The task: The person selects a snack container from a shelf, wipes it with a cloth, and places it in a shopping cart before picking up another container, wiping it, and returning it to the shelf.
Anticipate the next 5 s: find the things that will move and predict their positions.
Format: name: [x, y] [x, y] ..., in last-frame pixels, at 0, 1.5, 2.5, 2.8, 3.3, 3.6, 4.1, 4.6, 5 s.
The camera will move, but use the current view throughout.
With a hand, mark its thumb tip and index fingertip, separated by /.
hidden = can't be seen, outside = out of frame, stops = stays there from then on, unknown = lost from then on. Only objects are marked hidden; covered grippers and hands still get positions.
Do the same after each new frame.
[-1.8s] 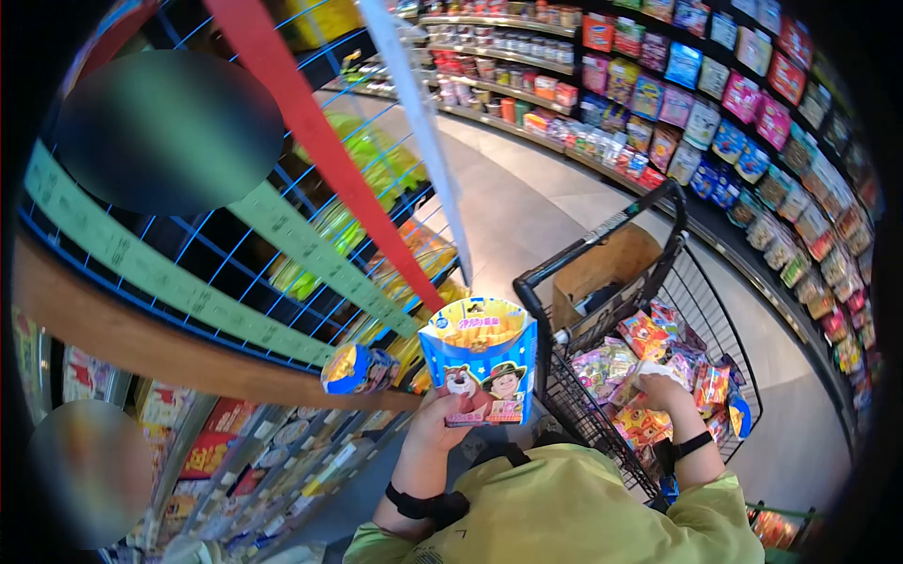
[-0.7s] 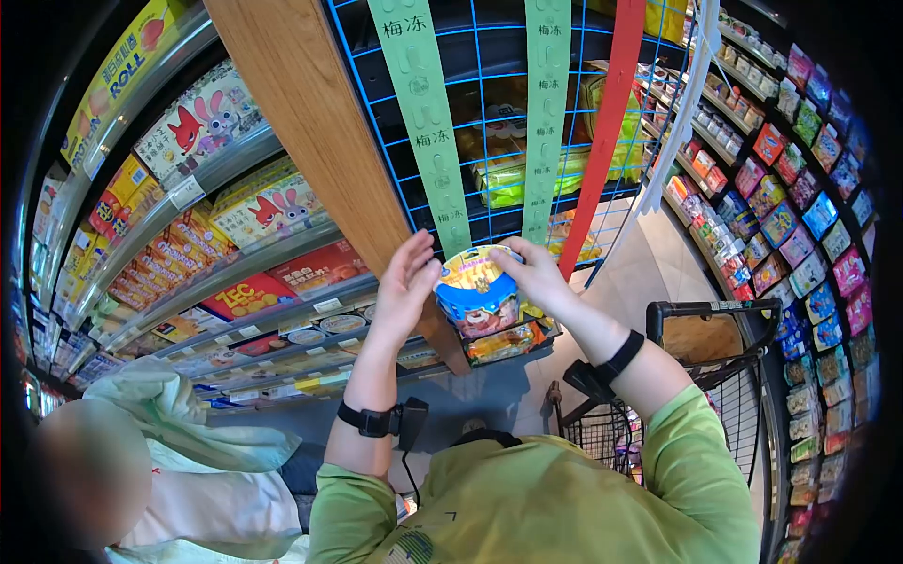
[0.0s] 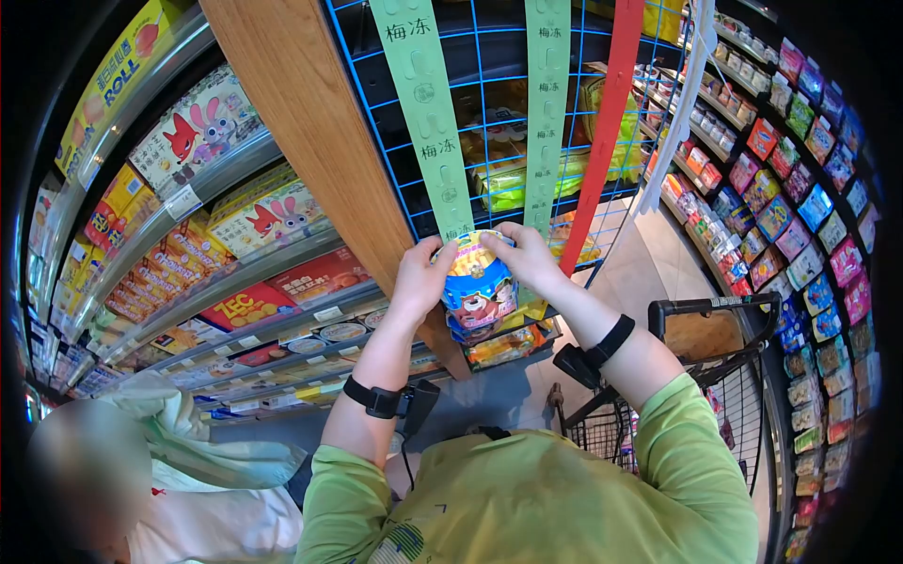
blue cartoon snack container: [478, 282] [461, 276] stops
blue cartoon snack container: hidden hidden [727, 529] [727, 529] [716, 545] [754, 509] [754, 354] [654, 331] [624, 345]
white cleaning cloth: hidden [718, 445] [691, 450] [740, 463] [726, 547] [736, 548] [698, 389] [645, 376] [630, 332]
left hand: [452, 245]/[452, 251] [436, 292]/[411, 271] [665, 460]/[667, 452] [699, 445]/[698, 438] [695, 531]/[701, 546] [715, 513]/[738, 499] [714, 373]/[718, 377] [612, 360]/[627, 345] [609, 377]/[605, 336]
right hand: [484, 237]/[487, 245] [501, 255]/[503, 237] [685, 469]/[693, 454] [748, 478]/[748, 471] [742, 552]/[741, 550] [751, 551]/[754, 546] [704, 432]/[735, 387] [655, 407]/[659, 375] [650, 376]/[664, 318]

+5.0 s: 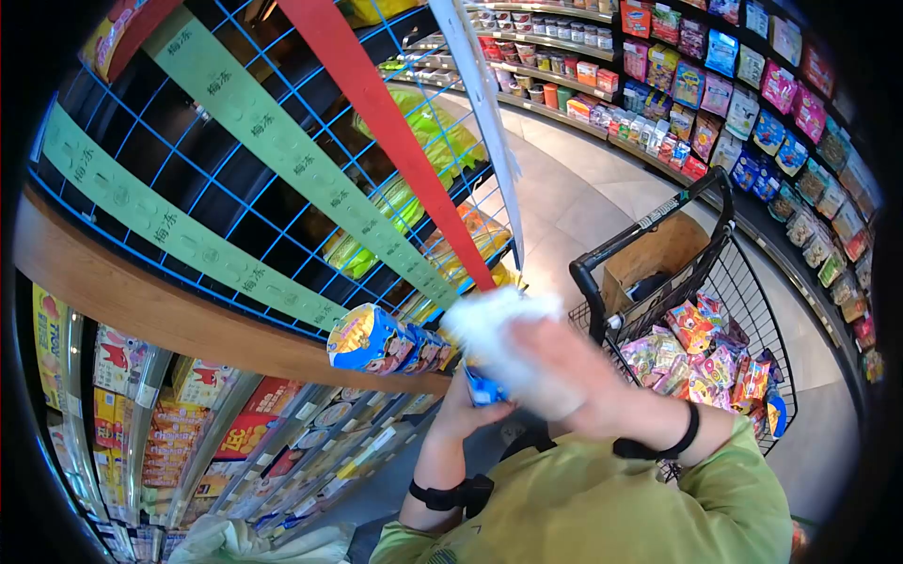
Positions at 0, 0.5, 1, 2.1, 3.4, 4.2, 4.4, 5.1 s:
blue cartoon snack container: [485, 378] [470, 381] [475, 374] [480, 298] [495, 345] [550, 307] [508, 288] [552, 306]
white cleaning cloth: [508, 345] [521, 345] [504, 342] [481, 347] [524, 325] [582, 311] [507, 352] [498, 351]
left hand: [501, 402]/[504, 346] [474, 424]/[477, 368] [482, 414]/[473, 359] [447, 341]/[485, 324] [474, 359]/[500, 328] [557, 387]/[496, 316] [499, 391]/[493, 320] [504, 370]/[505, 338]
right hand: [534, 393]/[511, 336] [541, 384]/[504, 354] [539, 378]/[509, 338] [504, 400]/[468, 349] [531, 386]/[533, 321] [553, 341]/[550, 302] [529, 402]/[515, 353] [527, 407]/[497, 364]

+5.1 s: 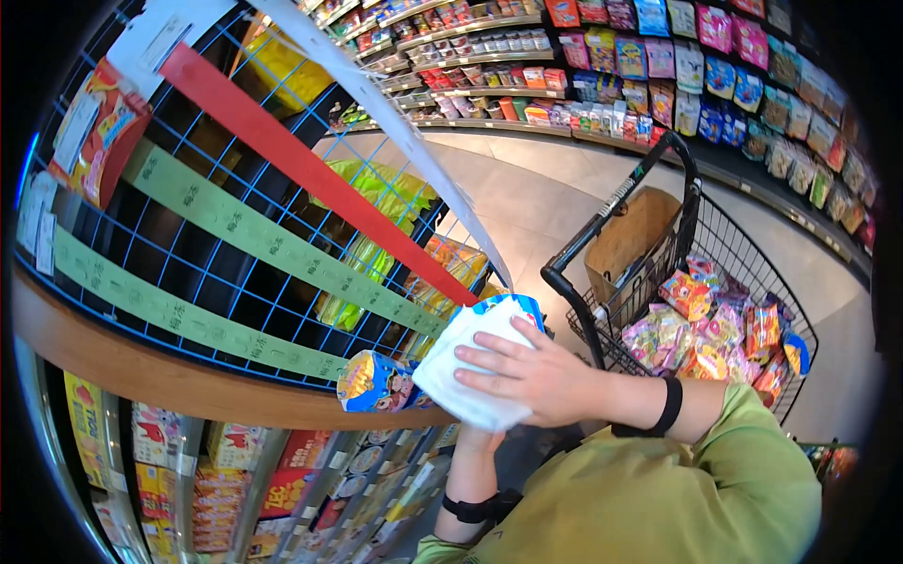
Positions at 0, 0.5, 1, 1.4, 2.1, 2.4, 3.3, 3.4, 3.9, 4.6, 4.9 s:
blue cartoon snack container: [508, 316] [488, 394] [476, 363] [460, 336] [493, 311] [482, 324] [509, 348] [508, 350] [499, 334] [483, 368] [503, 338]
white cleaning cloth: [474, 367] [483, 350] [542, 292] [517, 379] [503, 352] [534, 375] [566, 278] [559, 310] [553, 308] [585, 260] [474, 380]
left hand: [481, 382]/[486, 354] [446, 394]/[479, 354] [438, 393]/[484, 346] [434, 361]/[464, 335] [464, 341]/[503, 317] [438, 337]/[487, 313] [496, 384]/[498, 348] [490, 385]/[493, 346] [528, 396]/[462, 334] [497, 425]/[491, 367] [516, 425]/[491, 359]
right hand: [507, 410]/[462, 377] [525, 385]/[485, 348] [549, 328]/[538, 275] [556, 411]/[523, 387] [528, 391]/[495, 353] [560, 392]/[536, 374] [567, 287]/[557, 268] [571, 296]/[538, 313] [528, 365]/[524, 322] [577, 305]/[564, 282] [522, 409]/[480, 367]

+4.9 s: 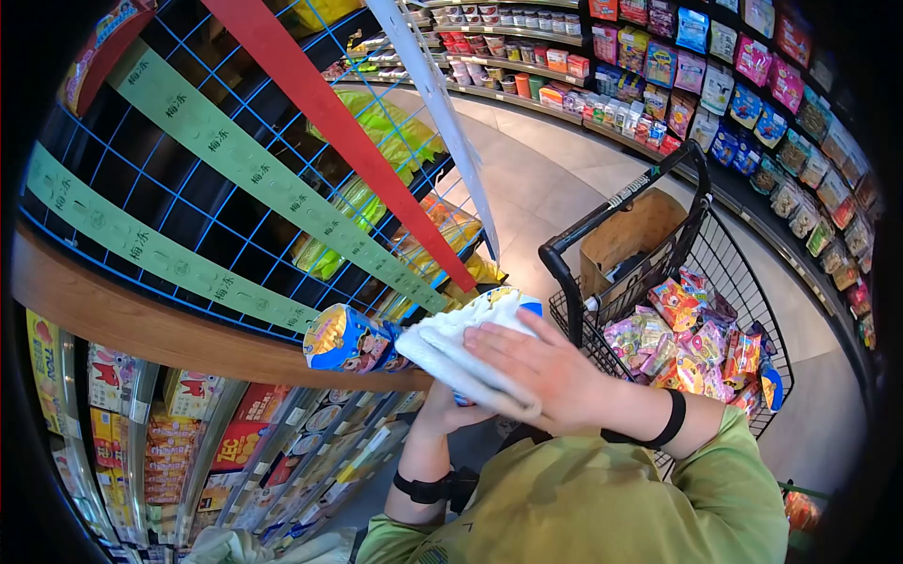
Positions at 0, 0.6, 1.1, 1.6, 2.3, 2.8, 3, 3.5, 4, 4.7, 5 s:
blue cartoon snack container: [497, 313] [477, 316] [480, 312] [480, 303] [595, 304] [642, 306] [598, 321] [344, 362] [260, 331] [266, 345] [275, 349]
white cleaning cloth: [466, 358] [544, 280] [591, 298] [520, 379] [698, 361] [702, 384] stops
left hand: [498, 411]/[480, 335] [440, 341]/[485, 304] [436, 305]/[490, 294] [441, 307]/[484, 289] [576, 339]/[585, 306] [632, 361]/[630, 312] [596, 387]/[583, 321] [348, 395]/[316, 341] [244, 336]/[219, 315] [227, 321]/[220, 296] [238, 326]/[220, 300]
right hand: [510, 396]/[474, 343] [538, 333]/[533, 274] [580, 347]/[581, 277] [555, 403]/[520, 373] [689, 389]/[699, 372] [686, 284]/[664, 272] [648, 319]/[623, 277] [391, 364]/[373, 301] [289, 326]/[281, 274] [285, 337]/[279, 288] [301, 343]/[292, 294]

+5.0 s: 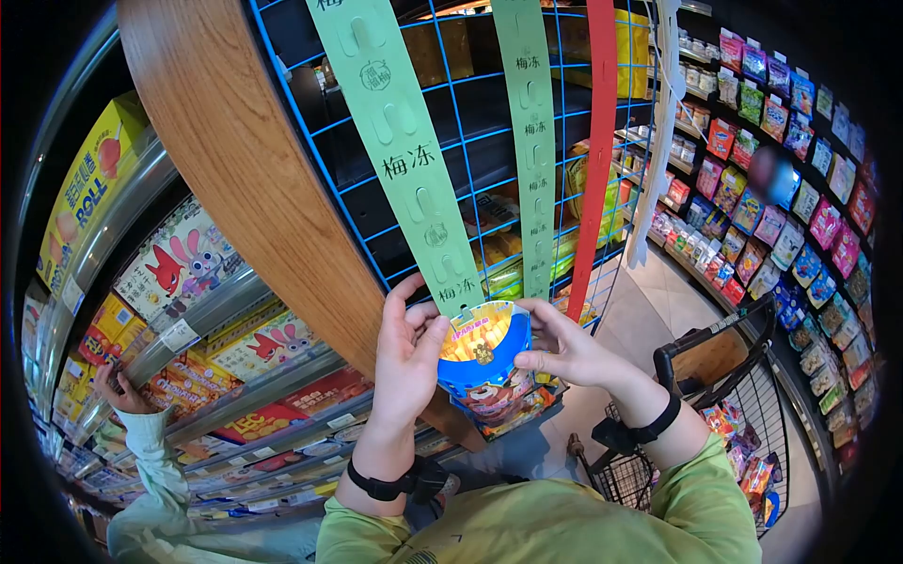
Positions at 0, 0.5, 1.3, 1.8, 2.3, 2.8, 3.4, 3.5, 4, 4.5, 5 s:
blue cartoon snack container: [484, 360] [466, 337] stops
blue cartoon snack container: [770, 509] [770, 509] [770, 509] [770, 509] [770, 512] [786, 478] [692, 434] [689, 432] [660, 393] [649, 372] [675, 374]
white cleaning cloth: [730, 490] [730, 490] [730, 490] [730, 490] [775, 550] hidden [743, 401] [735, 396] [715, 404] [697, 369] [682, 385]
left hand: [445, 317]/[423, 277] [434, 346]/[400, 311] [632, 377]/[638, 353] [755, 434]/[759, 425] [766, 510]/[792, 495] [797, 476]/[799, 460] [712, 425]/[709, 419] [696, 423]/[692, 412] [654, 389]/[620, 364] [675, 416]/[666, 375] [644, 437]/[660, 386]
right hand: [515, 364]/[507, 310] [503, 350]/[496, 297] [719, 480]/[728, 468] [723, 507]/[728, 497] [775, 553]/[777, 550] unknown

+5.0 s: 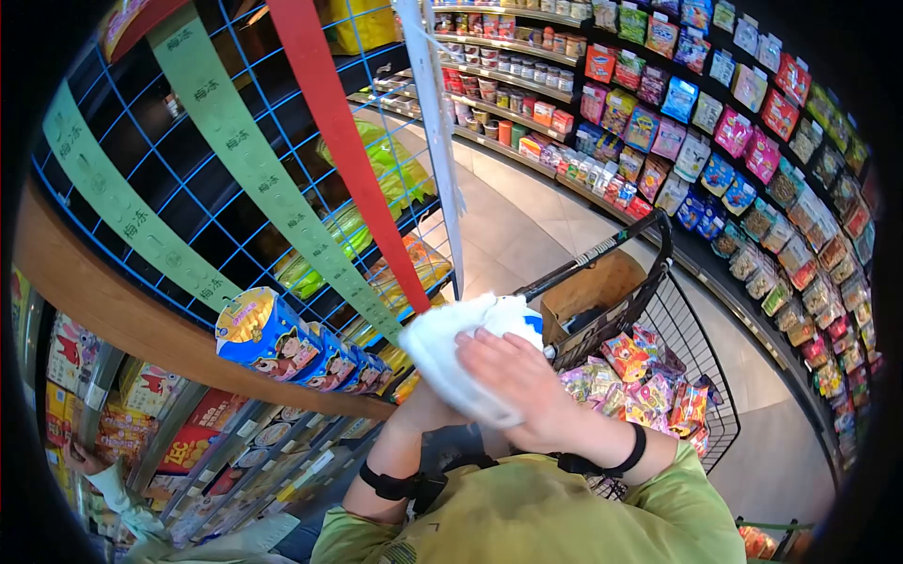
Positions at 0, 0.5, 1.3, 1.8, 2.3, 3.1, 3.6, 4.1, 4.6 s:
blue cartoon snack container: [519, 324] [457, 372] [439, 396] [429, 357] [457, 311] [435, 326] [493, 327] [441, 312] [458, 384]
white cleaning cloth: [459, 358] [512, 338] [482, 371] [580, 318] [462, 376] [516, 316] [574, 345] [540, 326] [544, 319]
left hand: [485, 401]/[476, 349] [466, 412]/[461, 341] [471, 427]/[467, 355] [443, 420]/[436, 356] [380, 355]/[453, 324] [458, 367]/[445, 327] [459, 356]/[421, 313] [459, 372]/[452, 328] [436, 366]/[466, 332]
right hand: [489, 402]/[472, 350] [525, 375]/[502, 342] [503, 410]/[476, 367] [612, 314]/[580, 299] [479, 434]/[437, 393] [502, 357]/[494, 311] [522, 350]/[506, 319] [502, 388]/[498, 341] [509, 371]/[506, 320]

